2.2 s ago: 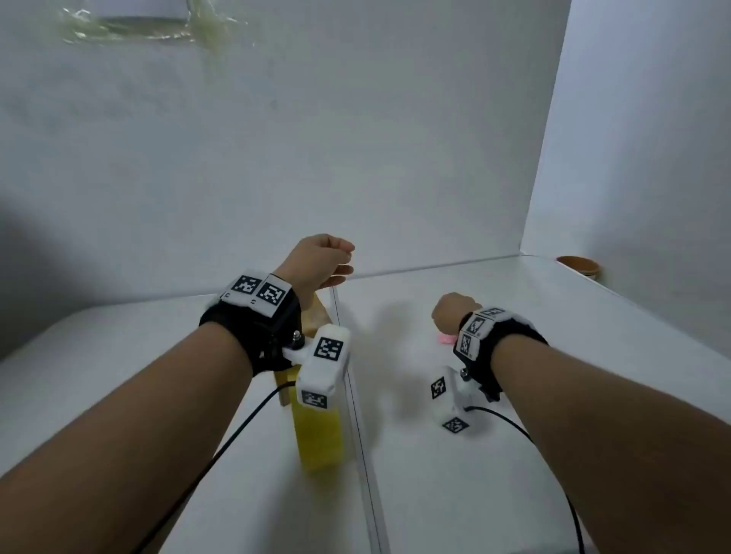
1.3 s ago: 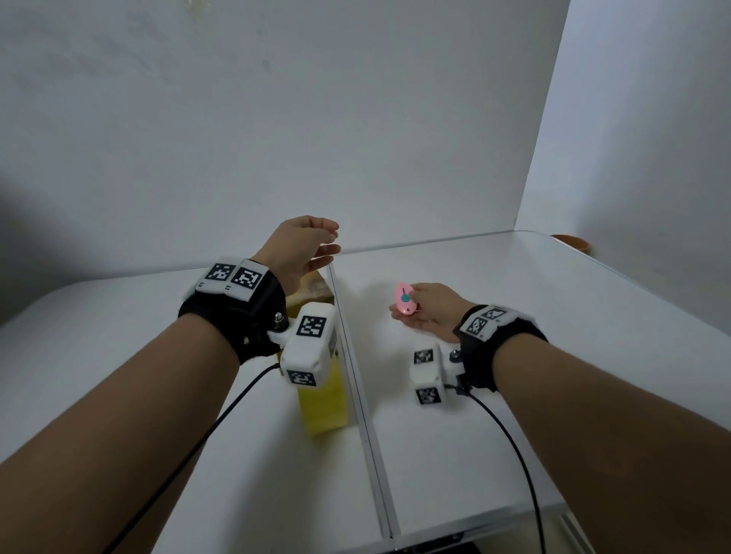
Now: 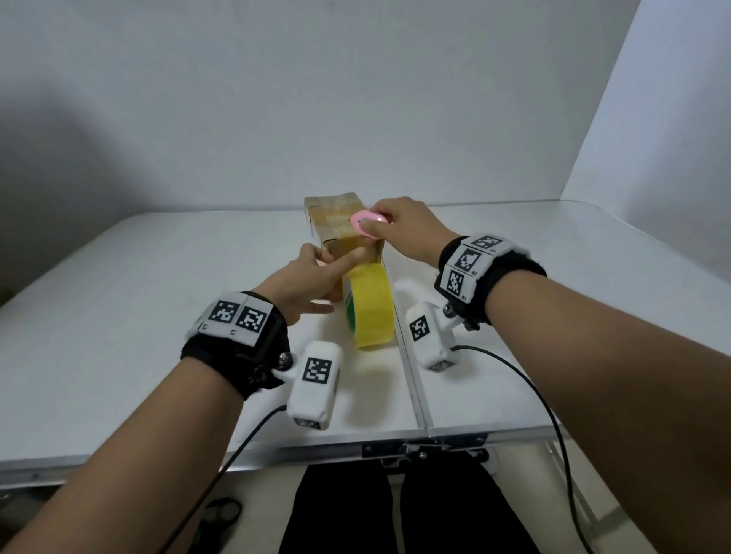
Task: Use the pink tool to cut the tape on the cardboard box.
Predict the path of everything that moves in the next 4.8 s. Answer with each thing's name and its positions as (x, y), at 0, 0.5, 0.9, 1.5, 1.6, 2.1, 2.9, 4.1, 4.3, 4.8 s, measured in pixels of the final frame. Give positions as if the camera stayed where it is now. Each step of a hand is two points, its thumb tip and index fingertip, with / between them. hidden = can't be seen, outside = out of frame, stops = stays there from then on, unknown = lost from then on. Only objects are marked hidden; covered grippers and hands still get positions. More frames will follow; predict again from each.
small pink oval cutter: (367, 222) (365, 244) (366, 245) (365, 249) (366, 247) (362, 253) (363, 255) (353, 222) (360, 188) (344, 199)
yellow tape roll: (369, 304) (351, 299) (371, 307) (370, 310) (371, 310) (369, 311) (369, 311) (310, 304) (293, 283) (286, 263)
left hand: (364, 250)/(339, 262) (352, 254)/(338, 260) (378, 279)/(374, 272) (374, 286)/(382, 277) (375, 286)/(383, 278) (373, 285)/(384, 276) (373, 284)/(382, 276) (309, 260)/(316, 265) (288, 241)/(297, 241) (293, 216)/(301, 223)
right hand: (365, 223)/(372, 229) (359, 247)/(359, 248) (362, 250)/(359, 250) (363, 255)/(370, 254) (364, 252)/(370, 252) (359, 259)/(356, 259) (362, 259)/(365, 258) (352, 227)/(362, 238) (368, 189)/(360, 198) (347, 194)/(349, 198)

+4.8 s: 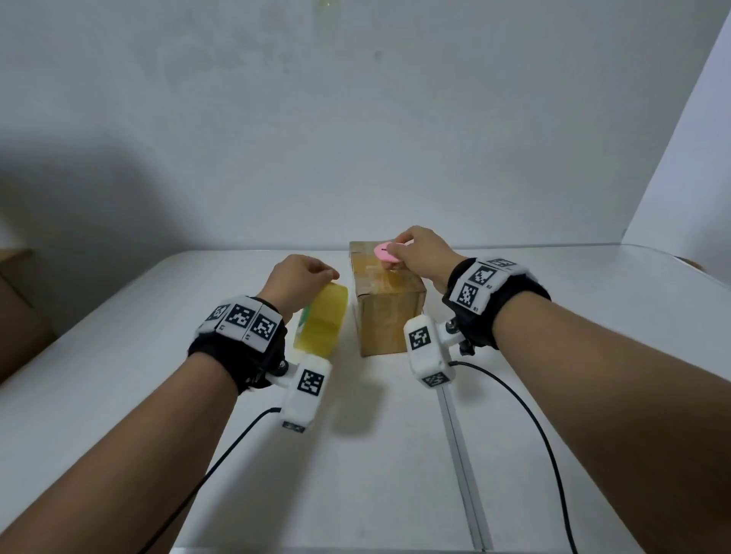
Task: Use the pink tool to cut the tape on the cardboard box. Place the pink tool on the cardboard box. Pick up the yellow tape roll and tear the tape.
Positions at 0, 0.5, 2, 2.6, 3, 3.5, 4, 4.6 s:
yellow tape roll: (321, 320) (336, 326) (339, 327) (337, 324) (334, 323) (293, 294) (425, 267) (507, 329)
left hand: (331, 268)/(338, 275) (380, 273)/(351, 297) (382, 278)/(361, 286) (381, 278)/(359, 282) (376, 270)/(356, 286) (297, 241)/(306, 231) (440, 199)/(439, 179) (521, 278)/(506, 254)
right hand: (388, 246)/(391, 252) (383, 252)/(381, 253) (379, 323)/(393, 283) (403, 323)/(406, 279) (408, 340)/(408, 276) (441, 316)/(430, 272) (505, 265)/(491, 253) (531, 266)/(524, 281)

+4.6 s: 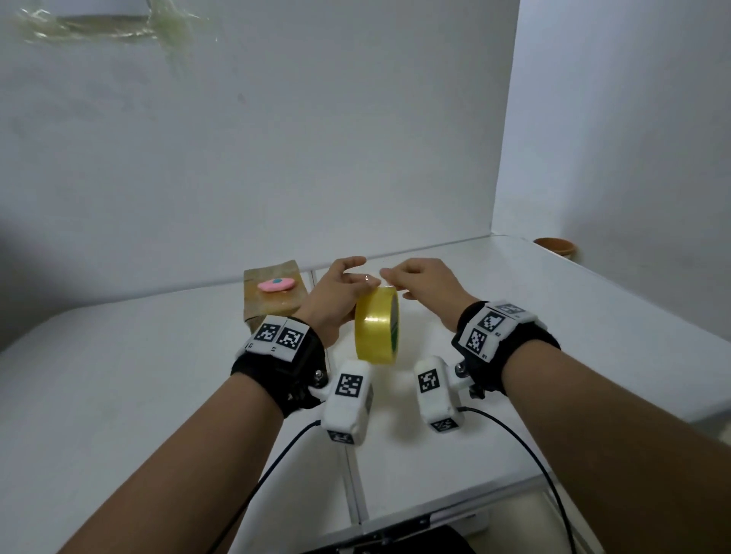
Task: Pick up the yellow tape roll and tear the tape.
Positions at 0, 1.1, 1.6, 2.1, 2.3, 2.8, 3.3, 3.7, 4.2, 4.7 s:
yellow tape roll: (377, 324) (380, 338) (377, 339) (386, 339) (381, 338) (381, 338) (380, 340) (384, 344) (380, 344) (384, 349)
left hand: (378, 279)/(367, 260) (381, 295)/(372, 286) (376, 303)/(368, 284) (369, 293)/(362, 284) (363, 295)/(367, 291) (367, 296)/(374, 287) (372, 292)/(374, 294) (374, 297)/(375, 304) (366, 306)/(364, 306) (365, 316)/(371, 313)
right hand: (382, 267)/(385, 281) (379, 288)/(383, 290) (384, 288)/(383, 291) (389, 288)/(382, 287) (387, 289)/(382, 278) (390, 292)/(378, 290) (388, 300)/(379, 296) (381, 299)/(380, 302) (373, 310)/(372, 315) (371, 312)/(375, 329)

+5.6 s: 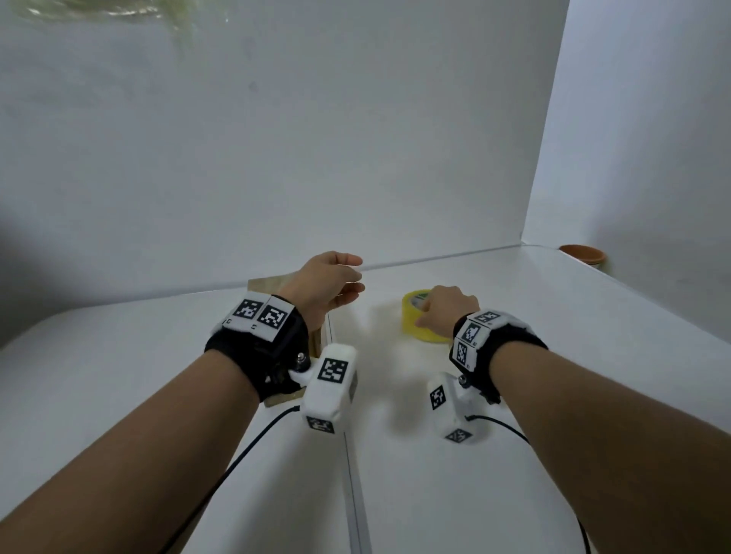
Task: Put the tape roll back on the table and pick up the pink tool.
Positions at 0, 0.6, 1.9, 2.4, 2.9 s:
small pink oval cutter: (282, 303) (282, 303) (397, 284) (442, 296) (431, 312)
left hand: (355, 276)/(361, 263) (286, 261)/(297, 247) (299, 282)/(310, 266) (383, 291)/(392, 281) (401, 305)/(408, 295)
right hand: (418, 321)/(428, 324) (321, 284)/(329, 262) (405, 269)/(399, 273) (450, 293)/(446, 286) (445, 299)/(432, 298)

